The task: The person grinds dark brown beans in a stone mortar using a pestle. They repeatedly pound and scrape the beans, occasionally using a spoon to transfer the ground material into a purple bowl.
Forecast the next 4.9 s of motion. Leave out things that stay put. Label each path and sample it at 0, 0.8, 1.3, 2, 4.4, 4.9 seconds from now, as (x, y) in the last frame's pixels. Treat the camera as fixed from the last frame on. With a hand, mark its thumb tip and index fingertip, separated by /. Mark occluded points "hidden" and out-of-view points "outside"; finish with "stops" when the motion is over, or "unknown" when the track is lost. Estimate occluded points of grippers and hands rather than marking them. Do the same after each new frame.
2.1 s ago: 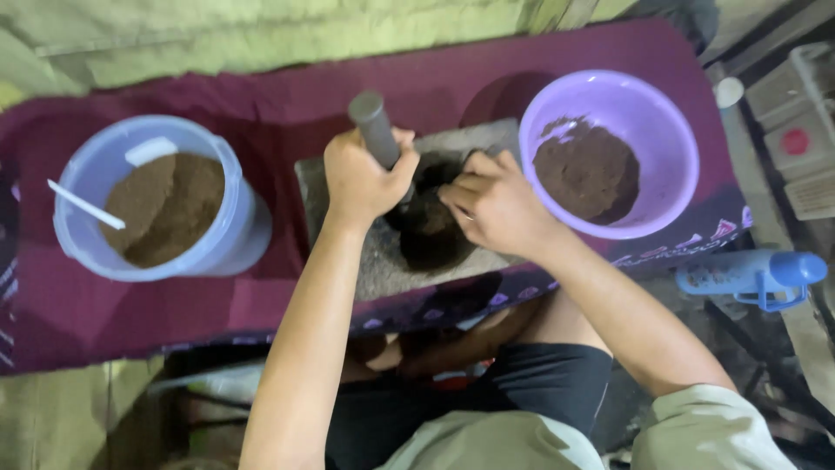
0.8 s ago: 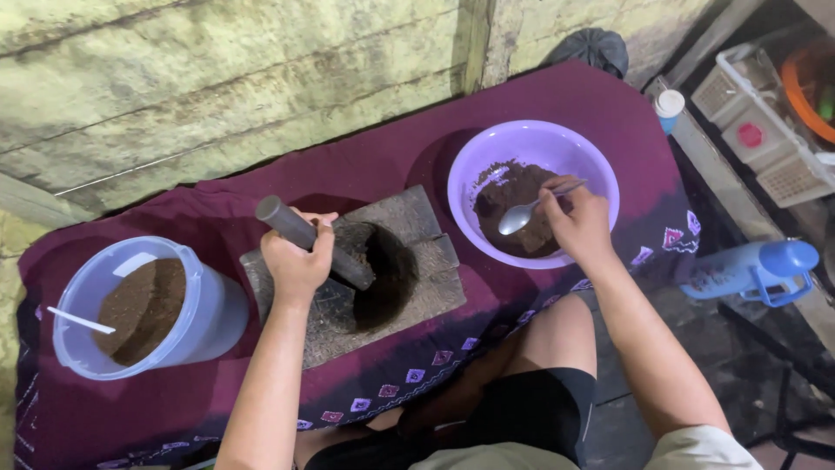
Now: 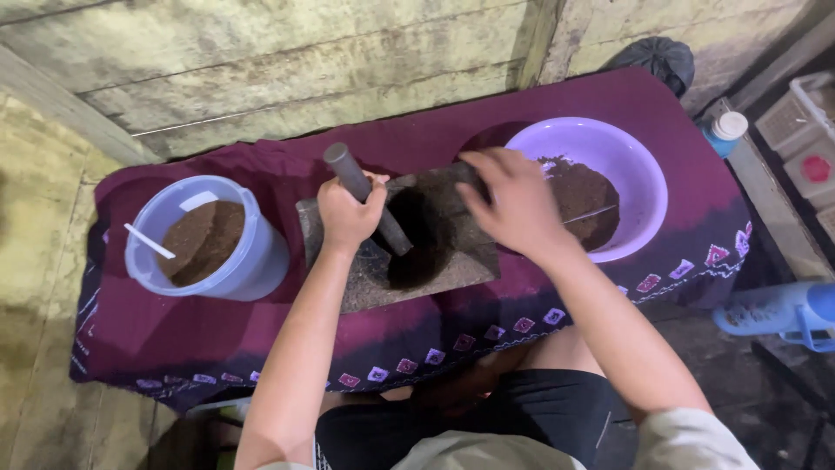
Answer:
dark grey pestle: (368, 201) (367, 194) (359, 198) (347, 221) (360, 234) (388, 227)
left hand: (381, 181)/(383, 186) (380, 177)/(373, 189) (371, 170)/(365, 170) (373, 180)/(356, 232) (349, 240)/(325, 252) (397, 198)/(384, 234)
right hand: (463, 185)/(463, 156) (387, 170)/(415, 178) (391, 173)/(417, 176) (392, 175)/(421, 183) stops

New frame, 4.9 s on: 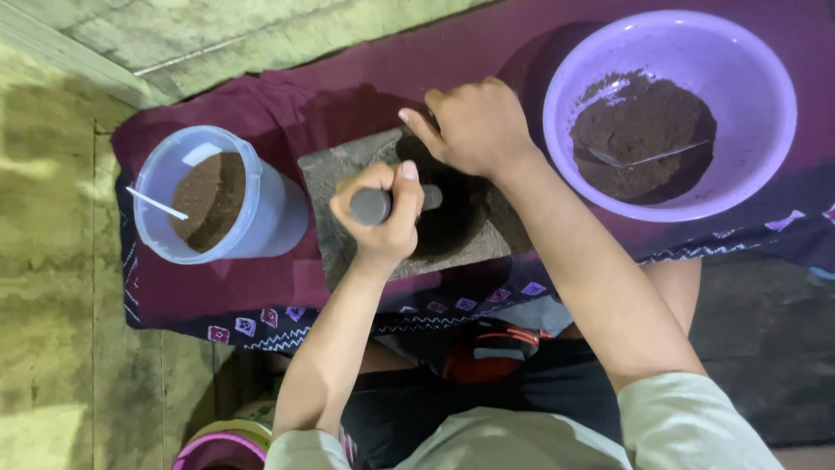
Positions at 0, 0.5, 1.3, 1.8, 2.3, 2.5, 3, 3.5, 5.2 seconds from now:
dark grey pestle: (395, 202) (389, 187) (398, 204) (376, 210) (371, 216) (390, 206) (372, 226) (398, 216) (375, 268)
left hand: (405, 163)/(392, 209) (400, 163)/(396, 177) (410, 169)/(391, 210) (374, 192)/(346, 245) (375, 205)/(372, 253) (402, 177)/(396, 207) (361, 233)/(365, 256) (401, 187)/(390, 215) (409, 239)/(310, 289)

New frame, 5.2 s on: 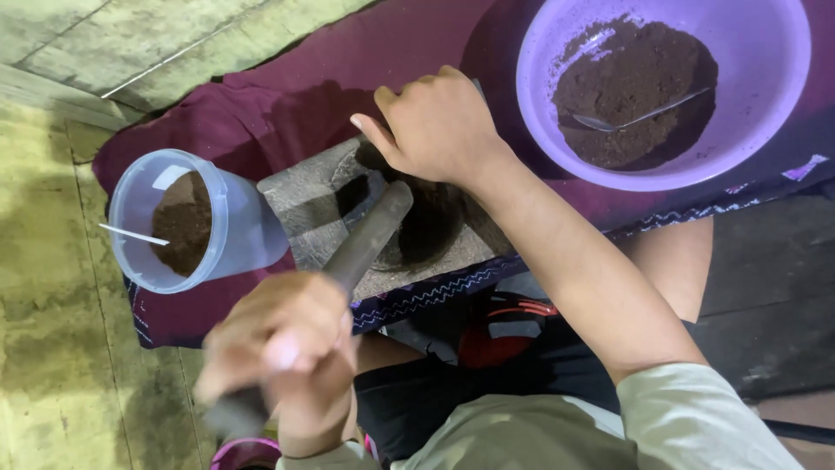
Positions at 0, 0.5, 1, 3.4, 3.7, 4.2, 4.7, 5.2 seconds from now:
dark grey pestle: (326, 290) (339, 273) (348, 249) (320, 222) (326, 176) (344, 127) (336, 204) (390, 271)
left hand: (359, 254)/(260, 322) (324, 279)/(330, 310) (347, 223)/(342, 269) (329, 178)/(323, 225) (348, 142)/(329, 152) (359, 137)/(347, 121) (347, 157)/(317, 148) (360, 164)/(318, 168)
right hand: (356, 121)/(405, 120) (351, 114)/(403, 112) (355, 119)/(393, 111) (354, 115)/(402, 117) (372, 90)/(385, 91) (325, 119)/(307, 56) (332, 166)/(320, 168) (448, 287)/(418, 290)

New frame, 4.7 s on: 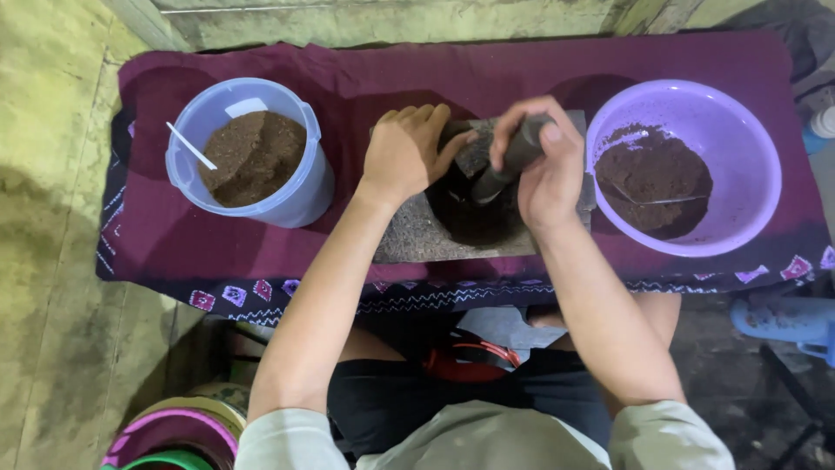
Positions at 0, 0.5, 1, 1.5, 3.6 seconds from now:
dark grey pestle: (511, 159) (551, 222) (522, 200) (506, 191) (587, 259)
right hand: (547, 125)/(500, 130) (631, 233)/(567, 243) (620, 230)/(540, 217) (574, 191)/(523, 211) (646, 247)/(622, 252)

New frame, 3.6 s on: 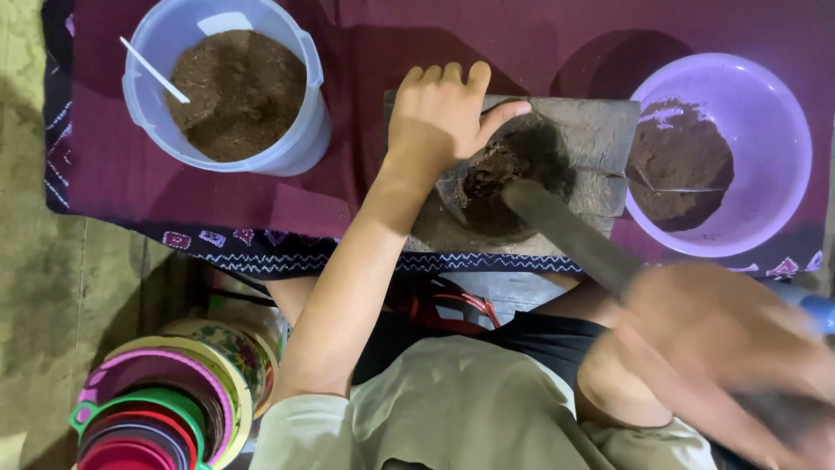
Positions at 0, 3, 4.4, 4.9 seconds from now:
dark grey pestle: (639, 290) (623, 289) (532, 208) (530, 204)
right hand: (721, 300)/(677, 285) outside/(686, 379) (601, 213)/(538, 216) (625, 233)/(618, 233)

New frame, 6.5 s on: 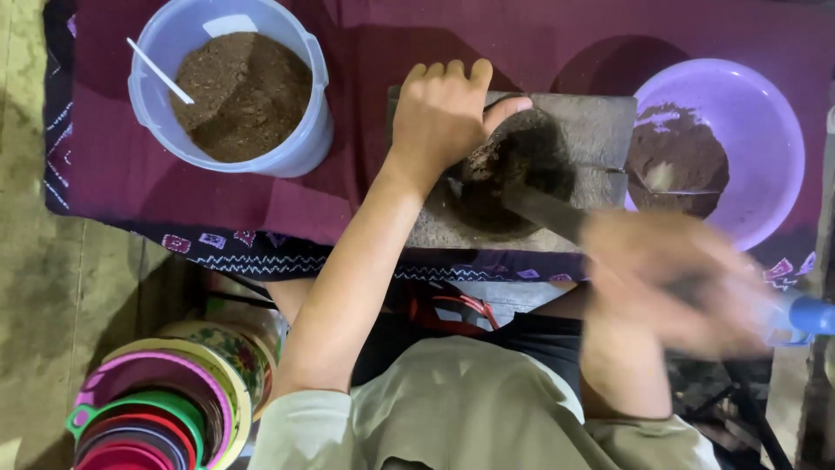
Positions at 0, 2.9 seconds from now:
dark grey pestle: (607, 242) (541, 190)
right hand: (656, 238)/(659, 207) (617, 190)/(555, 199)

